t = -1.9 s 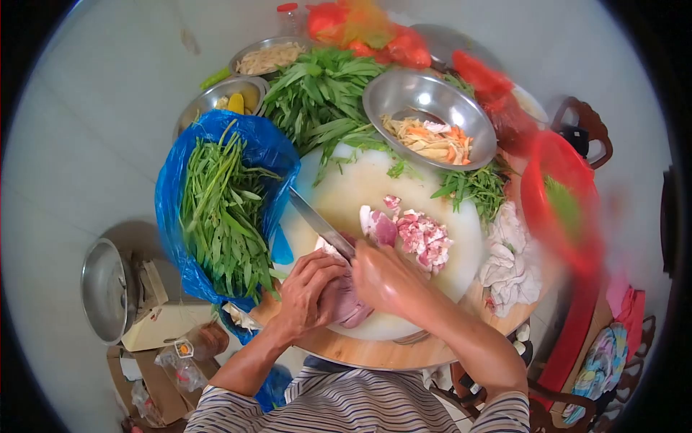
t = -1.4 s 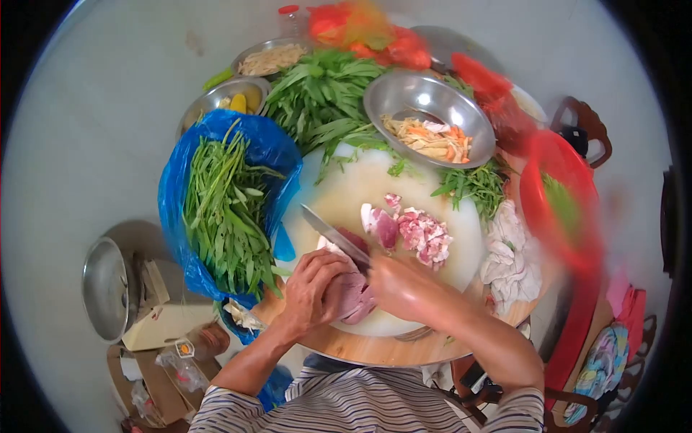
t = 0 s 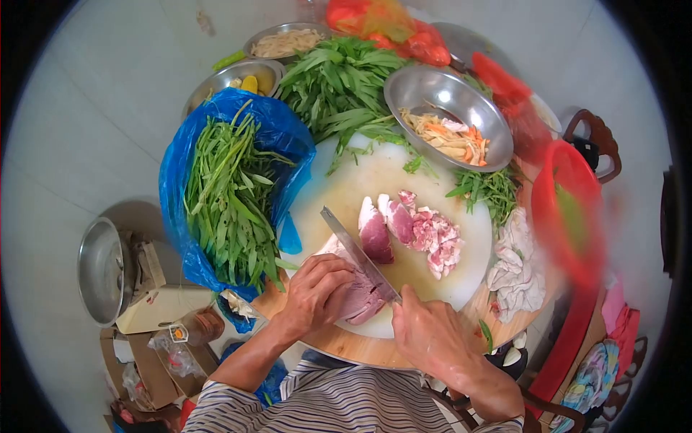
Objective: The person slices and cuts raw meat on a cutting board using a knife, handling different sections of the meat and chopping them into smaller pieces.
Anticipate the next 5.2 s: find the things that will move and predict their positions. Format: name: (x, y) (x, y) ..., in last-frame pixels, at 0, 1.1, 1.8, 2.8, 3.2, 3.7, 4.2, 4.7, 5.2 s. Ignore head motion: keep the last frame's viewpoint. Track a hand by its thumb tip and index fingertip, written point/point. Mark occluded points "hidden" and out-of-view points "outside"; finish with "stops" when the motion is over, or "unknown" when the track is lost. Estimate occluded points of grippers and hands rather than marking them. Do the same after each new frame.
steel cleaver: (360, 255) (334, 228) (380, 288) (371, 261) (364, 260) (360, 258) (382, 270) (354, 262) (337, 247)
large chunk of raw pork: (353, 283) (341, 282) (354, 285) (350, 282) (349, 280) (348, 283) (346, 286) (345, 286) (338, 284)
right hand: (397, 310)/(409, 311) (369, 274)/(380, 275) (404, 335)/(415, 334) (409, 315)/(420, 311) (399, 303)/(411, 302) (396, 302)/(405, 301) (417, 316)/(427, 312) (391, 317)/(406, 313) (377, 300)/(388, 297)

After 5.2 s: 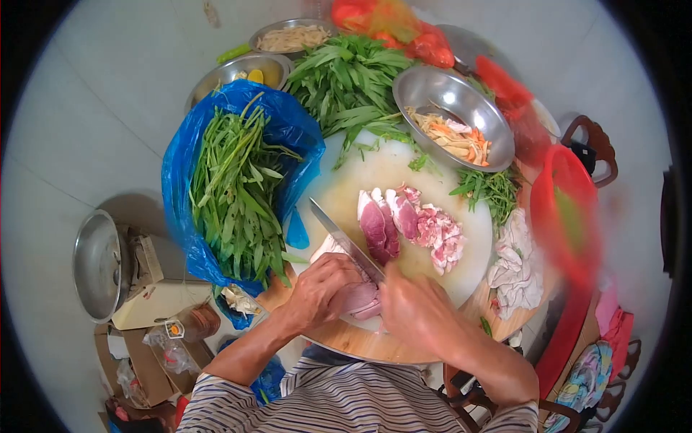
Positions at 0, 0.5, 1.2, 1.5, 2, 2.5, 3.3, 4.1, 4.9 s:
steel cleaver: (347, 241) (384, 285) (373, 273) (374, 276) (383, 288) (382, 281) (372, 260) (347, 244) (453, 232)
large chunk of raw pork: (346, 278) (351, 279) (352, 275) (357, 281) (360, 284) (359, 283) (357, 281) stops
pile of raw pork slices: (385, 221) (385, 221) (385, 221) (385, 221) (385, 221) (385, 221) (385, 221) (385, 221) (410, 226)
left hand: (348, 291)/(357, 278) (351, 289)/(358, 278) (356, 286)/(361, 281) (354, 282)/(362, 276) (355, 282)/(361, 279) (349, 286)/(357, 282) (348, 279)/(350, 262) (353, 283)/(352, 267) (352, 276)/(331, 238)
right hand: (386, 294)/(397, 291) (417, 331)/(432, 331) (404, 327)/(416, 327) (406, 329)/(414, 322) (413, 338)/(422, 331) (431, 328)/(436, 324) (406, 305)/(416, 306) (379, 300)/(389, 287) (463, 287)/(461, 282)

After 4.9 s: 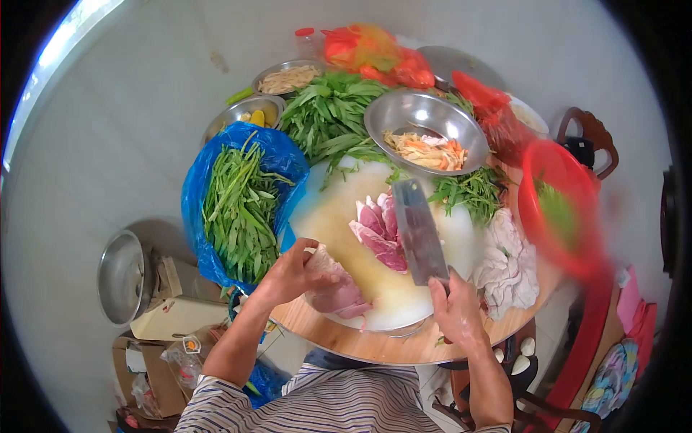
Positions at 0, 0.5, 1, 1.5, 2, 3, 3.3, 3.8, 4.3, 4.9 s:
steel cleaver: (419, 232) (405, 250) (369, 250) (366, 253) (372, 278) (321, 217) (365, 264) (375, 283) (370, 283) (381, 245)
large chunk of raw pork: (334, 284) (347, 268) (345, 266) (345, 265) (344, 265) (336, 262) (346, 266) stops
left hand: (332, 277)/(316, 246) (337, 250)/(323, 214) (338, 281)/(341, 269) (345, 282)/(349, 274) (347, 283)/(349, 273) (342, 282)/(348, 269) (347, 279)/(350, 269) (348, 278)/(350, 269) (346, 278)/(348, 271) (344, 280)/(346, 274)
right hand: (433, 282)/(434, 278) (421, 296)/(430, 300) (392, 302)/(401, 301) (391, 303)/(400, 302) (398, 332)/(409, 321) (354, 266)/(361, 256) (393, 301)/(405, 300) (395, 324)/(408, 323) (403, 336)/(411, 330) (411, 283)/(420, 278)

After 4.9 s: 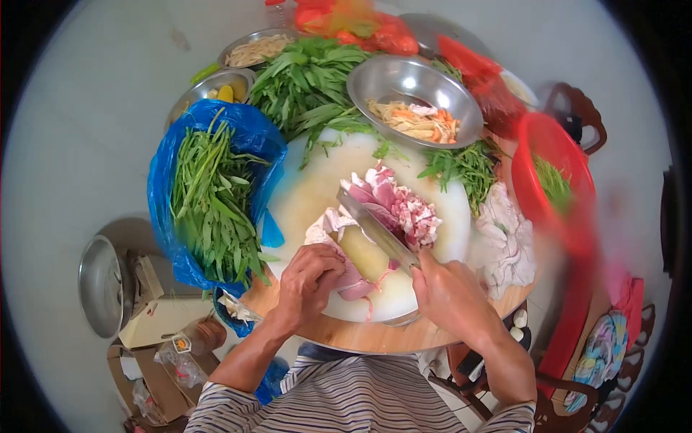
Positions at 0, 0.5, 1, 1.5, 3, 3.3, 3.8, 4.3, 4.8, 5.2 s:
steel cleaver: (377, 231) (340, 233) (320, 218) (367, 240) (313, 222) (337, 242) (360, 268) (353, 267) (342, 253) (341, 252)
pile of raw pork slices: (374, 201) (363, 208) (363, 208) (366, 203) (367, 216) stops
left hand: (337, 272)/(339, 266) (321, 266)/(327, 253) (321, 271)/(330, 255) (322, 270)/(325, 256) (329, 273)/(330, 262) (328, 273)/(331, 266) stops
right hand: (414, 272)/(423, 265) (372, 275)/(380, 268) (356, 265)/(369, 256) (402, 277)/(412, 270) (348, 267)/(360, 260) (368, 282)/(383, 281) (389, 313)/(405, 307) (382, 319)/(394, 311) (381, 307)/(389, 301) (382, 303)/(392, 298)

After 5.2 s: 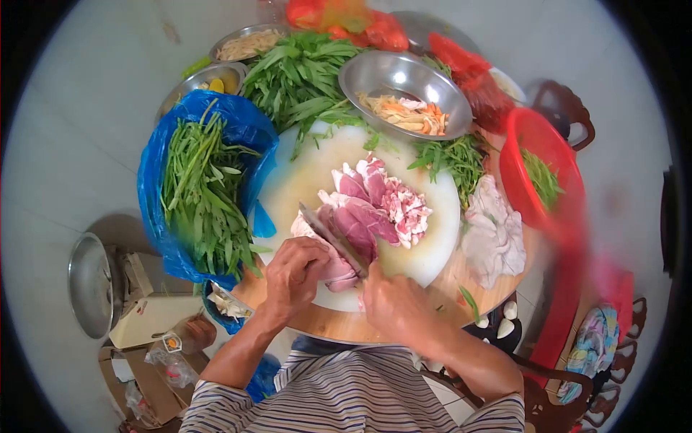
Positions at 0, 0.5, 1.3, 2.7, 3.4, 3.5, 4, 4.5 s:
steel cleaver: (334, 240) (342, 221) (299, 204) (328, 241) (315, 228) (301, 215) (308, 223) (294, 205)
large chunk of raw pork: (328, 253) (323, 253) (323, 254) (321, 255) (320, 251) (314, 250) (318, 252) (309, 245)
left hand: (322, 260)/(323, 257) (304, 247)/(305, 236) (311, 248)/(307, 232) (318, 269)/(321, 260) stops
right hand: (376, 291)/(385, 286) (379, 267)/(390, 265) (337, 248)/(351, 241) (365, 290)/(378, 285) (350, 275)/(364, 272) (335, 261)/(347, 258) (342, 270)/(355, 266) (332, 253)/(340, 247)

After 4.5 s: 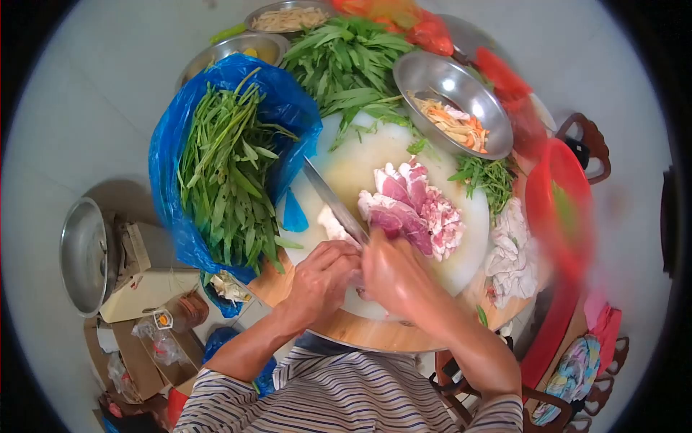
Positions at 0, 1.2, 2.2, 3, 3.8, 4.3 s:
steel cleaver: (335, 202) (376, 205) (345, 175) (396, 266) (366, 242) (356, 238)
large chunk of raw pork: (345, 247) (360, 255) (361, 260) (358, 261) (353, 258) (351, 254)
left hand: (350, 275)/(358, 263) (340, 260)/(342, 251) (332, 227)/(328, 213) (361, 295)/(372, 289) stops
right hand: (372, 260)/(379, 254) (406, 254)/(414, 258) (366, 217)/(372, 215) (426, 324)/(435, 321) (397, 292)/(405, 292) (394, 299)/(397, 286)

